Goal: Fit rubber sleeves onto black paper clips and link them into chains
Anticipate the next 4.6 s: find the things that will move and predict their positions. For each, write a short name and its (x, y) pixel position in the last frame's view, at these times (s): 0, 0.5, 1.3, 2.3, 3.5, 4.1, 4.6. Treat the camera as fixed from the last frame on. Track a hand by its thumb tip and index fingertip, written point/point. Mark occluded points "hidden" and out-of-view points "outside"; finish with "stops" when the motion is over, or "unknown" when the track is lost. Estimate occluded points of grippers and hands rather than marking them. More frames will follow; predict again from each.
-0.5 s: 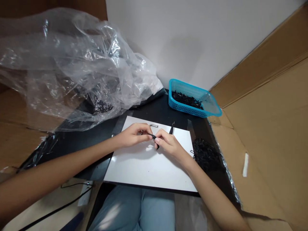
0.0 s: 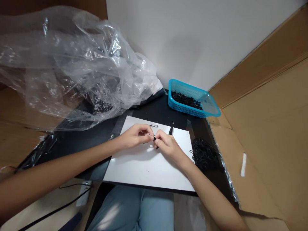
chain of black clip loops: (154, 138) (151, 144) (150, 141) (151, 143) (145, 144) (142, 144) (143, 143)
black rubber sleeve: hidden hidden (155, 132) (155, 134) (198, 106) hidden hidden
left hand: (155, 138)/(153, 139) (156, 141)/(155, 144) (155, 131)/(155, 132) (156, 132)/(153, 128) (155, 137)/(150, 140) (150, 132)/(148, 137) (154, 131)/(148, 137)
right hand: (156, 140)/(157, 143) (157, 141)/(158, 144) (157, 136)/(158, 139) (156, 135)/(154, 139) (191, 105)/(191, 110) (151, 138)/(153, 143) (150, 137)/(152, 140)

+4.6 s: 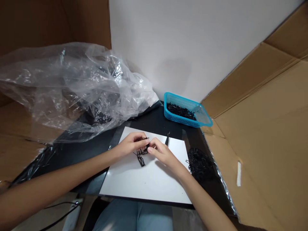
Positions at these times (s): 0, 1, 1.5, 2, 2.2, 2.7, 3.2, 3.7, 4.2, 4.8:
chain of black clip loops: (141, 153) (142, 154) (143, 156) (143, 151) (143, 150) (145, 147) (144, 150) (142, 154) (141, 149) (144, 151)
black rubber sleeve: hidden hidden hidden hidden hidden (145, 132) (150, 141) (153, 145) (203, 112) hidden
left hand: (152, 141)/(146, 147) (151, 144)/(146, 148) (149, 144)/(146, 149) (150, 142)/(149, 145) (152, 146)/(150, 146) (144, 130)/(143, 134) (152, 141)/(148, 140) (155, 144)/(152, 145) (144, 154)/(146, 148) (161, 138)/(152, 139)
right hand: (148, 148)/(150, 150) (152, 148)/(154, 151) (152, 149)/(153, 152) (151, 149)/(155, 151) (150, 149)/(154, 151) (159, 147)/(161, 149) (154, 142)/(157, 150) (154, 144)/(154, 149) (196, 113)/(199, 113) (155, 141)/(157, 145)

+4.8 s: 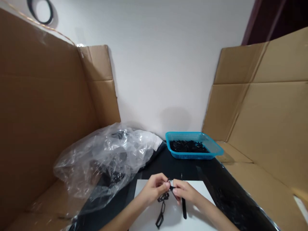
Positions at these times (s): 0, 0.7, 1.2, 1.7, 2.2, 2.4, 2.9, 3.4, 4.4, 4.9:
chain of black clip loops: (162, 204) (165, 196) (167, 199) (171, 207) (171, 205) (170, 204) (168, 199) (164, 196) (167, 198) (170, 196)
left hand: (173, 183)/(167, 187) (174, 188)/(172, 189) (173, 189)/(173, 192) (174, 190)/(171, 189) (172, 185)/(169, 186) (169, 177)/(166, 185) (154, 163)/(153, 168) (170, 181)/(167, 179) (174, 188)/(169, 184) unknown
right hand: (170, 189)/(175, 193) (178, 191)/(180, 197) (175, 190)/(179, 195) (175, 189)/(178, 197) (175, 190)/(179, 199) (175, 192)/(179, 200) (184, 197)/(186, 203) (209, 190)/(224, 200) (174, 192)/(174, 197) (172, 193)/(171, 197)

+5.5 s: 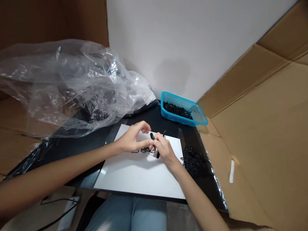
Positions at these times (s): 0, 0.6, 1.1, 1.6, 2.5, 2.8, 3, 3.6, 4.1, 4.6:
chain of black clip loops: (146, 150) (164, 151) (236, 144) (195, 159) hidden hidden hidden hidden hidden hidden
black rubber sleeve: (152, 137) (150, 133) (148, 130) (153, 132) (164, 186) (160, 183) (159, 180) (161, 189) (156, 199) (153, 204)
left hand: (155, 141)/(152, 135) (147, 124)/(145, 124) (148, 128)/(147, 129) (154, 133)/(150, 132) (167, 200)/(157, 188) (160, 196)/(151, 188) (156, 188)/(148, 184) (153, 187)/(154, 200) (146, 200)/(148, 213) (149, 208)/(146, 229)
right hand: (154, 140)/(155, 145) (191, 133)/(191, 136) (272, 125)/(272, 130) (204, 145)/(205, 150) (168, 187)/(159, 193) (166, 182)/(156, 190) (165, 178)/(156, 189) (167, 181)/(164, 210) (162, 190)/(159, 217) (160, 196)/(157, 228)

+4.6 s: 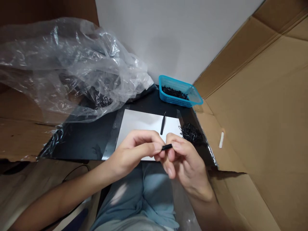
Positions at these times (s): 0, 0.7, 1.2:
black rubber sleeve: (167, 147) (169, 156) (172, 159)
left hand: (165, 147)/(165, 159) (164, 154)/(161, 167) (175, 159)/(168, 168)
right hand: (171, 143)/(171, 160) (174, 151)/(167, 165) (175, 155)/(173, 169)

